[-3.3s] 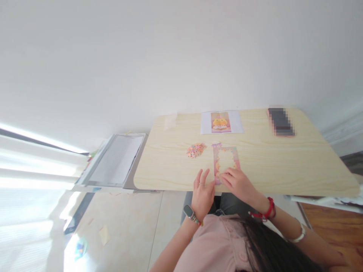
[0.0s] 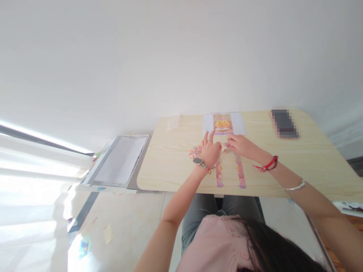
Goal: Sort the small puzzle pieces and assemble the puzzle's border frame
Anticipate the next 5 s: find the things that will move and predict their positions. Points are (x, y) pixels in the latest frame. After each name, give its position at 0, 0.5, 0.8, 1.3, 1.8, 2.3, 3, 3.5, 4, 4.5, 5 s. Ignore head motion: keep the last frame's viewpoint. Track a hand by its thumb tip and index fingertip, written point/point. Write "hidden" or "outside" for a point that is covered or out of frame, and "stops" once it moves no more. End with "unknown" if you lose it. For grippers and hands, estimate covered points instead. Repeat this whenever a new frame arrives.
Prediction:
purple puzzle piece: (223, 148) (226, 152) (226, 154) (227, 170) (227, 170) (226, 170) (229, 186) (234, 173) (239, 146) stops
pink-purple puzzle piece: (225, 145) (225, 145) (225, 145) (225, 145) (225, 145) (225, 145) (225, 145) (225, 145) (225, 145) (226, 144) (228, 167)
left hand: (219, 148)/(219, 150) (217, 161)/(217, 159) (216, 164)/(215, 162) (214, 172)/(216, 168) (215, 182)/(217, 178) (216, 180)/(218, 176) (217, 186)/(221, 182) (218, 183)/(222, 180) (214, 176)/(217, 173) (211, 178)/(214, 175) (214, 181)/(217, 179)
right hand: (227, 147)/(229, 149) (230, 154)/(226, 152) (227, 153)/(228, 153) (230, 172)/(230, 173) (230, 171)/(231, 173) (231, 171)/(232, 173) (234, 185)/(234, 188) (240, 173)/(239, 174) (242, 146)/(243, 149) (226, 144)/(226, 145) (229, 168)/(231, 168)

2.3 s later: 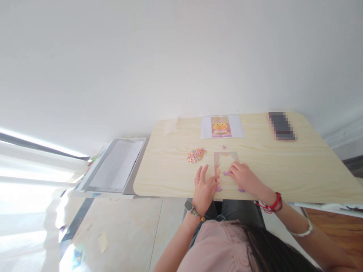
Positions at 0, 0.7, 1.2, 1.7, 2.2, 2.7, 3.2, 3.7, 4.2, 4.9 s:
purple puzzle piece: (225, 173) (228, 189) (233, 176) (237, 149) stops
pink-purple puzzle piece: (224, 147) (224, 147) (224, 147) (224, 147) (225, 147) (228, 170) (227, 179) (227, 188) (224, 188) (222, 187)
left hand: (215, 183)/(217, 179) (216, 189)/(220, 186) (217, 187)/(221, 183) (213, 179)/(215, 177) (210, 182)/(213, 179) (213, 185)/(216, 182) (214, 187)/(218, 183) (216, 189)/(220, 182) (216, 188)/(219, 183) (216, 191)/(222, 188)
right hand: (230, 174)/(231, 176) (233, 188)/(233, 191) (239, 176)/(238, 177) (241, 148)/(242, 151) (225, 147)/(224, 148) (228, 172)/(230, 171) (230, 180)/(227, 179) (228, 189)/(227, 188) (224, 189)/(224, 188) (225, 188)/(223, 190)

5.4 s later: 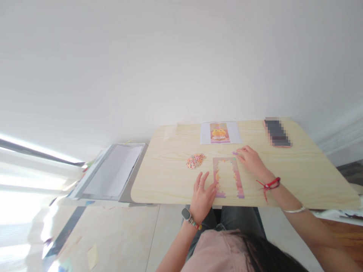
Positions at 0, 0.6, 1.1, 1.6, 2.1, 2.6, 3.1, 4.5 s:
purple puzzle piece: (235, 153) (236, 160) (234, 180) (233, 180) (235, 181) (234, 181) (234, 183) (231, 183)
left hand: (213, 190)/(218, 183) (204, 184)/(205, 178) (208, 170)/(204, 157) (210, 178)/(206, 165) (204, 178)/(199, 165) (204, 181)/(200, 167) (196, 173)/(193, 164) (196, 163)/(198, 156)
right hand: (237, 156)/(233, 155) (236, 161)/(235, 163) (236, 182)/(235, 182) (236, 181)/(235, 182) (238, 182)/(235, 183) (237, 184)/(235, 184) (237, 185)/(236, 185) (234, 185)/(234, 186)

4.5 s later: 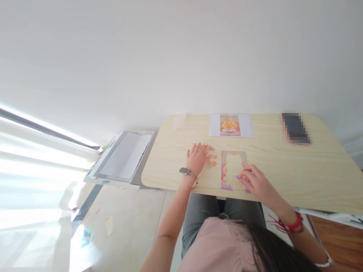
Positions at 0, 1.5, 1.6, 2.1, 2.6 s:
purple puzzle piece: (238, 177) (238, 179) (238, 180) (239, 188) (239, 188)
left hand: (203, 154)/(205, 148) (209, 178)/(213, 173) (217, 186)/(222, 181) (226, 196)/(231, 190) (225, 197)/(232, 189)
right hand: (241, 179)/(240, 180) (239, 181)/(239, 182) (239, 182)/(239, 183) (240, 189)/(240, 190) (240, 190)/(240, 189)

